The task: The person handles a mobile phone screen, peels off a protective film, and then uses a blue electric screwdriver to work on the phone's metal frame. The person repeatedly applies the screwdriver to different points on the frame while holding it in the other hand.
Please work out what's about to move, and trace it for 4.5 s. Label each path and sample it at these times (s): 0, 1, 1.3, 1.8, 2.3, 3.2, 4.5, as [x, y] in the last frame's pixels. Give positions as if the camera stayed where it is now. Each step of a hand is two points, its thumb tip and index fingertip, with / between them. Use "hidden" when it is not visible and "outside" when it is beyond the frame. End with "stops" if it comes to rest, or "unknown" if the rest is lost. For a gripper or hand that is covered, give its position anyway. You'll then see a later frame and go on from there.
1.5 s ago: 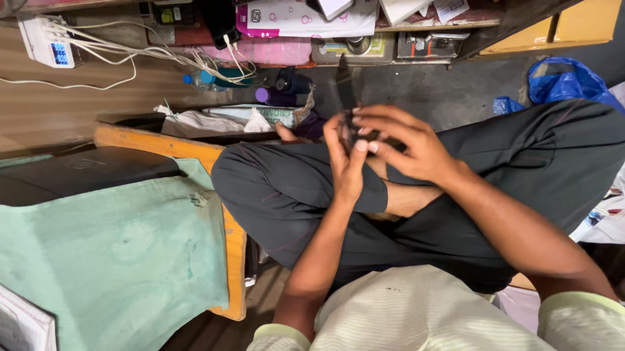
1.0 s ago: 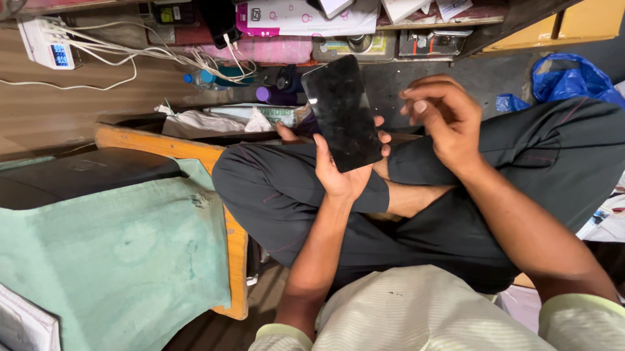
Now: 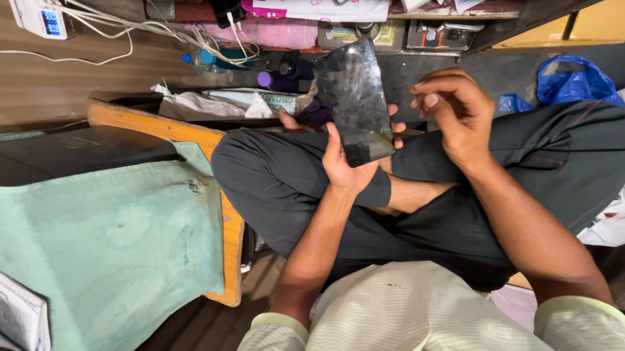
phone screen panel with orange flex cable: [353, 102] [364, 107] [365, 110] [366, 113] [392, 101] [397, 95] [394, 101]
left hand: [326, 123]/[376, 100] [330, 130]/[384, 108] [332, 136]/[383, 109] [345, 148]/[382, 105] [393, 145]/[372, 113] [375, 124]/[369, 105] [387, 123]/[372, 90]
right hand: [429, 95]/[423, 87] [432, 94]/[426, 86] [431, 94]/[425, 88] [432, 95]/[426, 87] [431, 106]/[429, 82] [431, 84]/[431, 70] [421, 79]/[417, 61]

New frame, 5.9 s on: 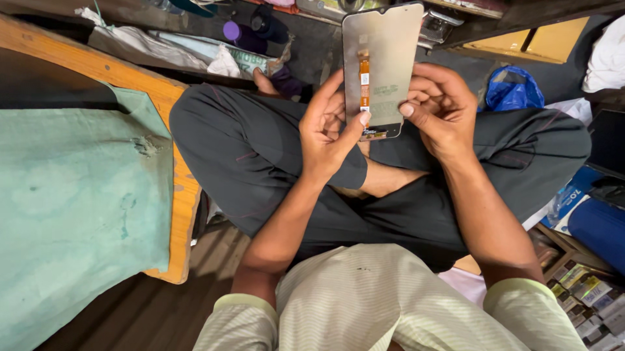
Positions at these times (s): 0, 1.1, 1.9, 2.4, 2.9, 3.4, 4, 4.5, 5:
phone screen panel with orange flex cable: [379, 70] [395, 52] [404, 48] [403, 49] [408, 47] [419, 38] [407, 51] [400, 52] [398, 50]
left hand: [367, 115]/[343, 68] [382, 119]/[346, 68] [380, 115]/[363, 96] [384, 132]/[365, 132] [379, 139]/[367, 139] [380, 141]/[370, 141] [363, 138]/[361, 131] [366, 138]/[360, 130] [366, 132]/[359, 122]
right hand: [403, 108]/[414, 66] [413, 98]/[430, 56] [412, 98]/[436, 60] [420, 91]/[436, 53] [427, 89]/[444, 46] [433, 87]/[452, 41] [422, 97]/[438, 60] [420, 99]/[432, 64] [419, 98]/[431, 61]

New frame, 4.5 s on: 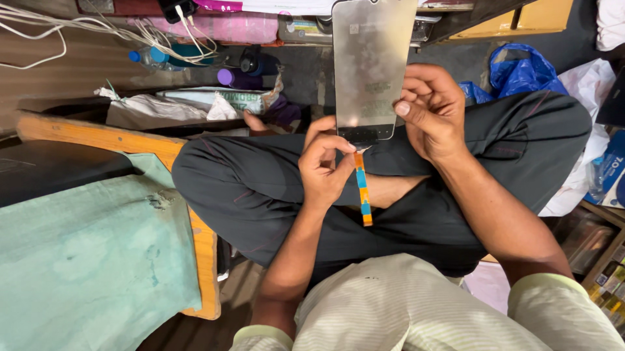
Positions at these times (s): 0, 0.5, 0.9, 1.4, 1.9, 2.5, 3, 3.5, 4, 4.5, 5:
phone screen panel with orange flex cable: [371, 68] [369, 67] [369, 67] [367, 68] [365, 67] [363, 62] [364, 62] [362, 62] [330, 59] [338, 51] hidden
left hand: [358, 153]/[350, 148] [357, 148]/[347, 140] [358, 148]/[348, 139] [358, 146]/[348, 139] [363, 138]/[349, 125] [363, 131]/[349, 121] [359, 131]/[347, 122] [356, 129]/[343, 118] [346, 107]/[314, 83] [345, 92]/[321, 79] [372, 97]/[351, 86]
right hand: [401, 107]/[405, 72] [400, 107]/[403, 70] [400, 105]/[403, 70] [399, 106]/[401, 71] [397, 101]/[399, 66] [395, 91]/[391, 59] [392, 93]/[392, 59] [390, 96]/[391, 63] [356, 106]/[354, 54] [343, 89]/[341, 45] outside

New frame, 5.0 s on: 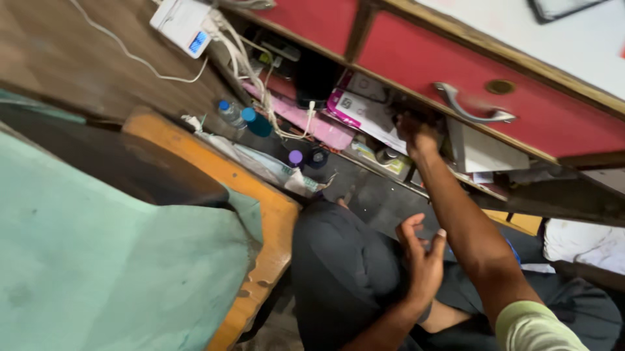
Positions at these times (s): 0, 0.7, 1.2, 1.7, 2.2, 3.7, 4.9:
grey metal phone frame: hidden hidden hidden hidden hidden [518, 143] [494, 122]
blue electric screwdriver: outside outside outside outside outside outside [504, 284]
left hand: [442, 232]/[423, 216] [448, 240]/[440, 229] [437, 224]/[434, 217] [380, 81]/[371, 80] [375, 79]/[357, 78] [499, 92]/[559, 59] [459, 77]/[532, 70]
right hand: [407, 92]/[416, 78] [429, 212]/[419, 202] [420, 216]/[402, 217] [419, 218]/[405, 210] [418, 214]/[403, 207] outside [511, 266]/[492, 243]

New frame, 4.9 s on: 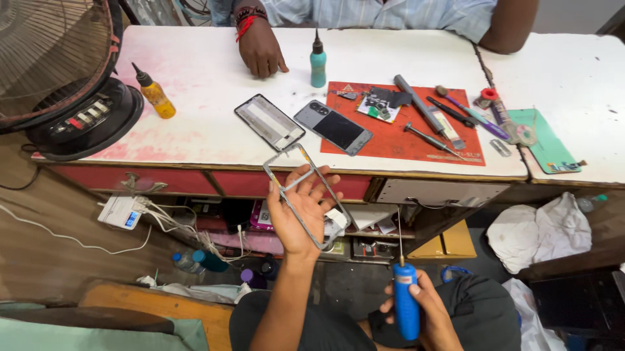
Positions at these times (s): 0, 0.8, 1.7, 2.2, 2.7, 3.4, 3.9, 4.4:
grey metal phone frame: [307, 197] [356, 204] [322, 185] [327, 185] [331, 188] [332, 188] [339, 189] [359, 195]
blue electric screwdriver: [406, 300] [391, 278] [411, 290] [419, 283] [417, 285] [407, 291] [414, 287] [416, 282]
left hand: [271, 184]/[310, 166] [323, 195]/[363, 178] [292, 190]/[339, 172] [298, 192]/[345, 174] [301, 193]/[348, 177] [304, 194]/[349, 177] [309, 192]/[354, 178] [330, 191]/[376, 191]
right hand: [415, 285]/[402, 274] [387, 271]/[375, 246] [406, 296]/[404, 271] [410, 289]/[412, 263] [409, 291]/[411, 264] [401, 297]/[400, 270] [407, 295]/[405, 266] [410, 292]/[404, 262]

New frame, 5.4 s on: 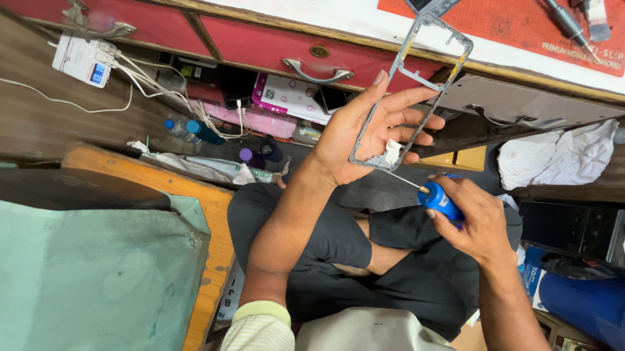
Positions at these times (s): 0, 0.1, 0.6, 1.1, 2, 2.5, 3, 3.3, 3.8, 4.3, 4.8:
grey metal phone frame: [411, 94] [412, 94] [416, 99] [411, 89] [370, 74] [364, 76] [363, 76] [361, 75] stops
blue electric screwdriver: [441, 201] [441, 200] [432, 199] [431, 206] [415, 213] [418, 209] [418, 208] [418, 208] [409, 212] [404, 212] [400, 211]
left hand: [376, 77]/[434, 93] [376, 79]/[435, 94] [385, 83]/[440, 98] [374, 80]/[429, 82] [331, 106]/[397, 55] [324, 110]/[387, 55] [326, 110]/[385, 54] [324, 108]/[383, 54] stops
right hand: [431, 210]/[436, 178] [431, 211]/[435, 179] [422, 209]/[426, 178] [421, 213]/[426, 182] [406, 218]/[411, 190] [407, 213]/[412, 188] [408, 212]/[414, 187] [407, 212]/[413, 185] [400, 217]/[404, 190] [395, 218]/[399, 191] [391, 217]/[395, 192]

